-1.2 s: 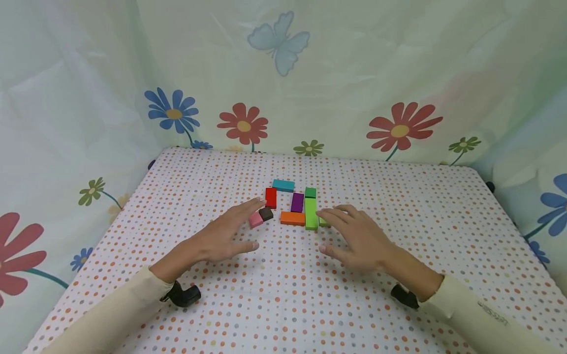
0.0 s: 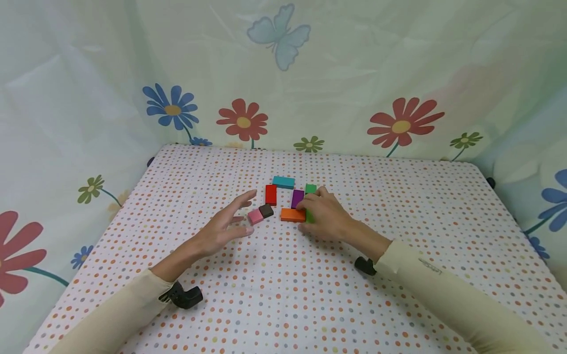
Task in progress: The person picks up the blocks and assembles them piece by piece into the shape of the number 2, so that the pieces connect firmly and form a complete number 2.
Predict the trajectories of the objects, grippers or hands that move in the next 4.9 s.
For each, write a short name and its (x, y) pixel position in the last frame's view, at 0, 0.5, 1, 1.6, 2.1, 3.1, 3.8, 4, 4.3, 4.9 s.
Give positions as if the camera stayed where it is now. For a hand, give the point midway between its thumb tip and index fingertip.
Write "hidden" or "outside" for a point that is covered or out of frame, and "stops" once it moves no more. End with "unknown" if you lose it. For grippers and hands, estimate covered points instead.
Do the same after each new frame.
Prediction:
orange rectangular block: (293, 214) (292, 215) (292, 216) (292, 218) (291, 227) (299, 260) (302, 274) (303, 275) stops
left hand: (267, 208) (269, 196) (272, 171) (273, 164) (272, 172) (272, 196) (271, 204) (274, 208) (274, 209) (276, 200)
right hand: (310, 219) (310, 218) (310, 218) (309, 220) (308, 227) (319, 261) (323, 273) (325, 276) (325, 279) (320, 262)

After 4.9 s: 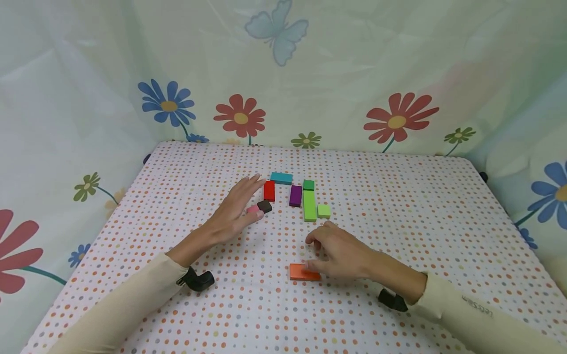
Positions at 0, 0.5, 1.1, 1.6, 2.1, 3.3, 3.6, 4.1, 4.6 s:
long lime green block: (309, 206) (309, 206) (308, 204) (307, 206) (304, 215) (270, 258) (268, 269) stops
left hand: (275, 195) (276, 183) (277, 179) (274, 178) (275, 179) (274, 201) stops
right hand: (319, 256) (320, 221) (321, 216) (325, 219) (324, 225) (296, 261) (292, 271) stops

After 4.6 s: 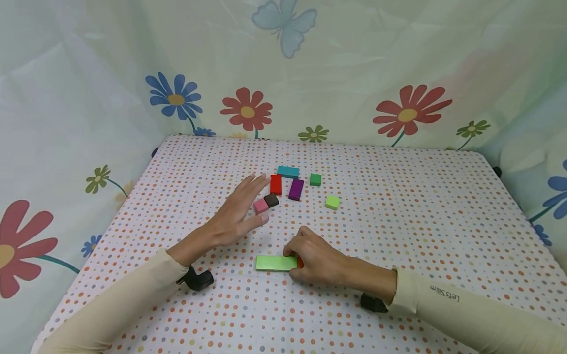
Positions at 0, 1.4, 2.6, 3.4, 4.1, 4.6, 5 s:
purple rectangular block: (296, 189) (296, 189) (297, 190) (294, 194) (291, 207) (279, 225) (274, 237)
left hand: (279, 196) (277, 173) (273, 158) (268, 160) (267, 167) (268, 171) (271, 171)
right hand: (299, 267) (312, 205) (311, 185) (311, 193) (308, 209) (297, 223) (293, 235)

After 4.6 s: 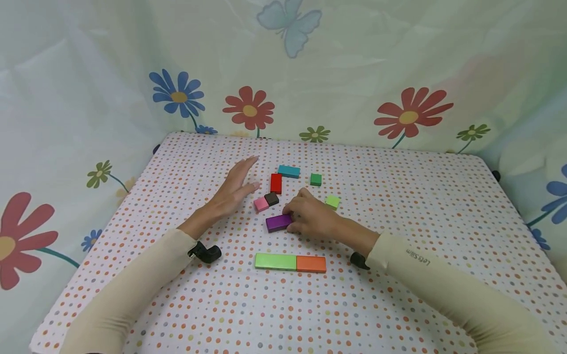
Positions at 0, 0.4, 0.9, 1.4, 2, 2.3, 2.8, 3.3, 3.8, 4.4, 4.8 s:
purple rectangular block: (279, 223) (275, 235) (273, 241) stops
right hand: (298, 223) (293, 234) (292, 242) (292, 241) (289, 238) (292, 220) (295, 194) (298, 178) (298, 174) (287, 182) (291, 184)

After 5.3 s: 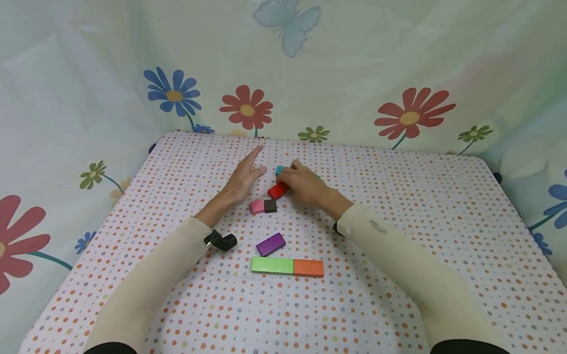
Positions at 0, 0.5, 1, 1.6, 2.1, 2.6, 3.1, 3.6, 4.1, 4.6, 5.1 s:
red rectangular block: (278, 190) (286, 193) (290, 208) (291, 225) (292, 229) stops
right hand: (294, 188) (304, 192) (306, 208) (307, 223) (308, 229) (308, 230) (308, 231) (308, 231) (305, 228) (296, 208) (285, 205)

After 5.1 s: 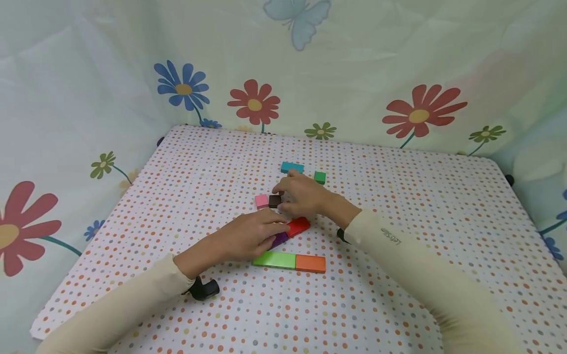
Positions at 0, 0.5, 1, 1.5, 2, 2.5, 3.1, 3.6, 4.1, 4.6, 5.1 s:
small dark brown square block: (275, 201) (275, 201) (275, 200) (275, 201) (277, 201) (284, 200) (299, 202) (309, 207) (311, 211) stops
left hand: (294, 234) (299, 247) (300, 259) stops
right hand: (290, 201) (289, 202) (288, 202) (288, 202) (290, 201) (297, 201) (312, 203) (322, 207) (325, 212) (325, 218) (325, 218)

